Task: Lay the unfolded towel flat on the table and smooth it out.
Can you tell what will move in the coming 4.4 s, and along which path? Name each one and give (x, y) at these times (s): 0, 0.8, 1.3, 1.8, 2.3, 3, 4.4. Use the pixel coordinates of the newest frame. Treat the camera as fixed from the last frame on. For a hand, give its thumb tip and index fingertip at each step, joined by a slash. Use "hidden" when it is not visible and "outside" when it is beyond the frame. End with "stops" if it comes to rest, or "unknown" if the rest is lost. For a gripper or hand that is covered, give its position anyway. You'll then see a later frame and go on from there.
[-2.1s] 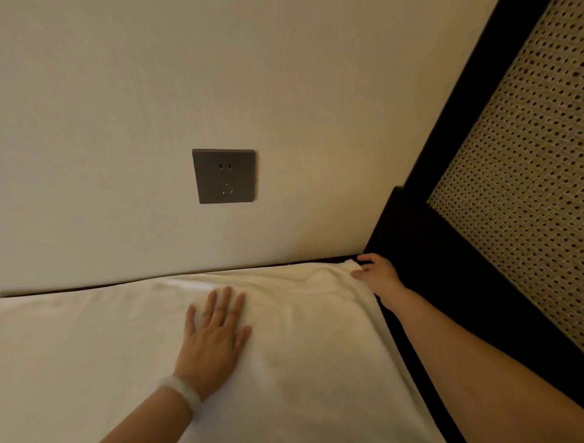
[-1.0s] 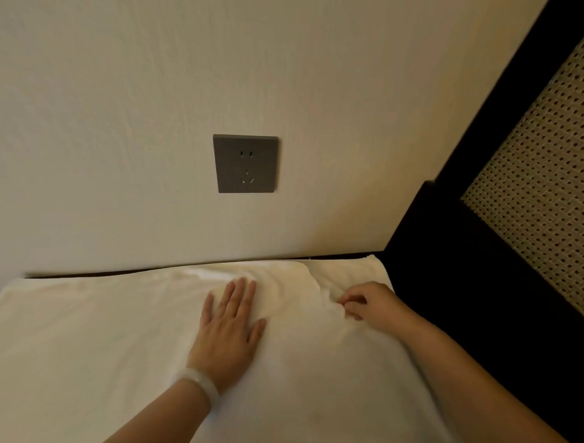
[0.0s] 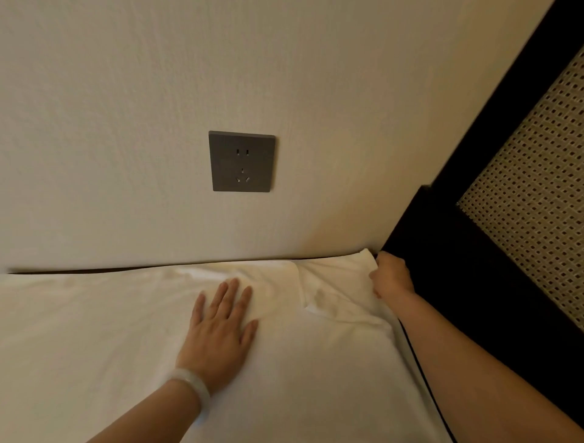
white towel: (233, 358) (237, 355) (238, 354) (238, 350) (243, 346) (240, 365) (204, 408)
left hand: (253, 318)/(247, 284) (252, 321)/(246, 295) (239, 282)/(239, 273) (246, 269)/(240, 268) (249, 257)/(252, 256) (324, 374)/(321, 338) (133, 399)/(138, 341)
right hand: (382, 269)/(378, 268) (360, 272)/(369, 267) (366, 265)/(368, 258) (367, 263)/(370, 255) (372, 254)/(374, 247) (376, 346)/(385, 312) (272, 349)/(284, 310)

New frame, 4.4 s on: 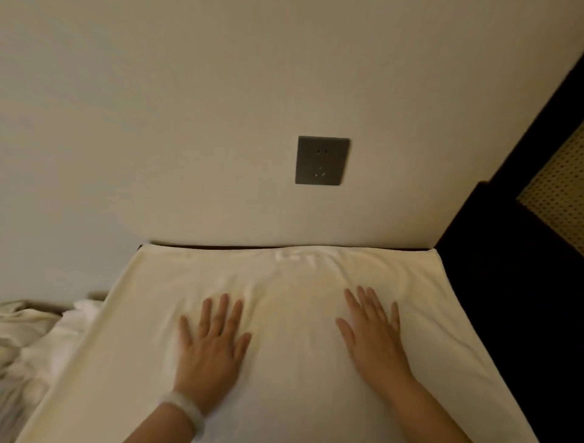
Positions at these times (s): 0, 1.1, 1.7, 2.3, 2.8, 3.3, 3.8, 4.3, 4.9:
white towel: (287, 352) (269, 326) (287, 361) (274, 393) (281, 367) (287, 373) (279, 378) stops
left hand: (243, 331)/(236, 298) (221, 278)/(217, 254) (265, 317)/(259, 285) (189, 416)/(176, 376) (220, 290)/(210, 264) (227, 337)/(216, 303) (195, 407)/(184, 354) (252, 324)/(243, 291) (229, 402)/(226, 359)
right hand: (339, 315)/(348, 286) (322, 271)/(329, 249) (359, 279)/(378, 261) (354, 414)/(371, 364) (338, 290)/(353, 269) (350, 325)/(368, 297) (365, 371)/(379, 332) (316, 318)/(329, 287) (294, 377)/(302, 339)

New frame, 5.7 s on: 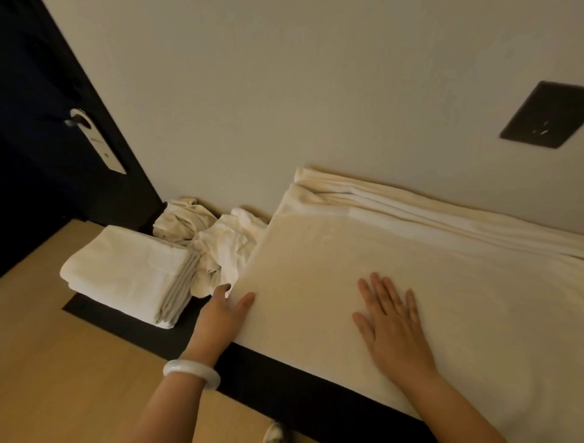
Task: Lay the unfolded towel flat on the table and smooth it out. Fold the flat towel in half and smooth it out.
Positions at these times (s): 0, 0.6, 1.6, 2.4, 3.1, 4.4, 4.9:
white towel: (420, 301) (423, 297) (463, 262) (419, 324) (406, 277) (399, 305) (399, 260)
left hand: (252, 289)/(229, 282) (247, 274)/(252, 257) (309, 221)/(300, 223) (272, 288)/(264, 295) (287, 191)/(284, 198) (262, 251)/(259, 265) (282, 160)/(280, 169)
right hand: (357, 312)/(365, 276) (321, 334)/(327, 285) (398, 257)/(405, 241) (409, 365)/(422, 359) (425, 225)/(427, 229) (409, 301)/(419, 310) (471, 191)/(475, 196)

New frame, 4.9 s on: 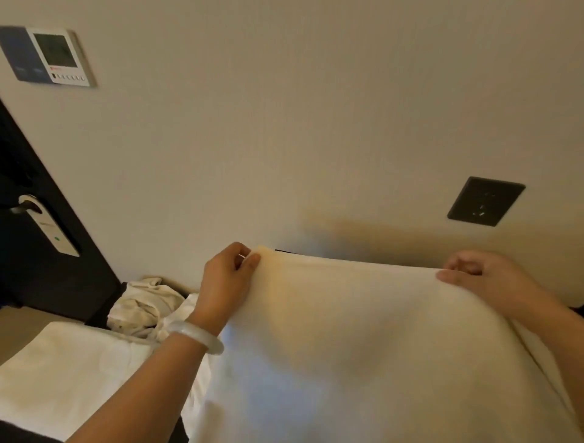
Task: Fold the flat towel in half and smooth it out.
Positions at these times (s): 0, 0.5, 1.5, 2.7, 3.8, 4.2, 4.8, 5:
white towel: (383, 356) (365, 326) (353, 335) (311, 325) (333, 359) (391, 381) (364, 378) (367, 378)
left hand: (254, 254)/(253, 263) (256, 266)/(258, 270) (261, 266)/(259, 275) (252, 315)/(242, 331) (228, 377)/(206, 347) (288, 365)/(274, 327) (367, 375)/(345, 349) (412, 406)/(385, 390)
right hand: (436, 277)/(440, 281) (402, 288)/(404, 295) (394, 289)/(402, 291) (269, 262)/(267, 258) (257, 289)/(261, 266) (378, 354)/(391, 324) outside outside

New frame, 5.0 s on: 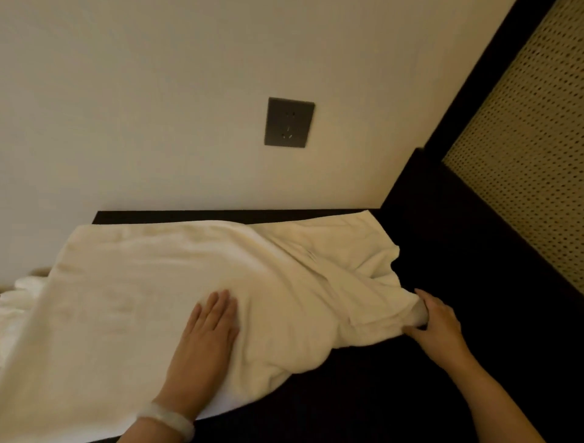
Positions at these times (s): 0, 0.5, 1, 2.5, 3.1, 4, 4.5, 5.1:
white towel: (205, 311) (212, 317) (221, 311) (216, 339) (218, 336) (213, 347) (233, 336) (239, 316)
left hand: (237, 319)/(225, 315) (239, 324)/(231, 296) (242, 325)/(241, 291) (281, 344)/(269, 324) (282, 347)/(283, 328) (291, 363)/(293, 320) (304, 328)/(291, 307) (293, 307)/(287, 280)
right hand: (403, 330)/(412, 295) (408, 331)/(409, 315) (416, 298)/(422, 315) (417, 378)/(418, 356) (417, 386)/(415, 367) (427, 360)/(430, 365) (407, 295)/(405, 298) (348, 251)/(354, 243)

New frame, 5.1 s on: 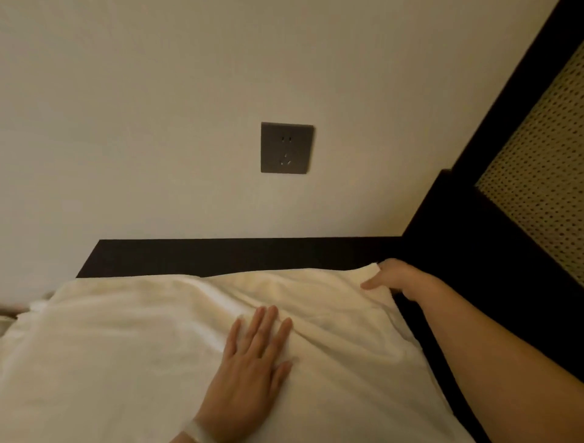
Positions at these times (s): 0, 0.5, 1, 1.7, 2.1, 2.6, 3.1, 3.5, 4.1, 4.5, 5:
white towel: (228, 365) (228, 362) (236, 358) (251, 339) (249, 339) (250, 331) (266, 333) (271, 340) (278, 337) (284, 332) (285, 334)
left hand: (286, 362)/(283, 326) (290, 366)/(285, 328) (312, 312)/(311, 307) (297, 264)/(297, 267) (296, 269)/(290, 267) (297, 261)/(286, 265) (349, 290)/(353, 269) (373, 321)/(381, 293) (373, 315)/(380, 286) (353, 289)/(369, 276) (359, 295)/(374, 273)
right hand: (360, 290)/(368, 278) (358, 300)/(351, 288) (378, 323)/(378, 318) (391, 263)/(389, 263) (374, 270)/(383, 260) (375, 257)/(386, 254) (423, 312)/(423, 309) (458, 429)/(463, 424) (453, 420)/(453, 415) (440, 420)/(428, 397) (477, 419)/(476, 426)

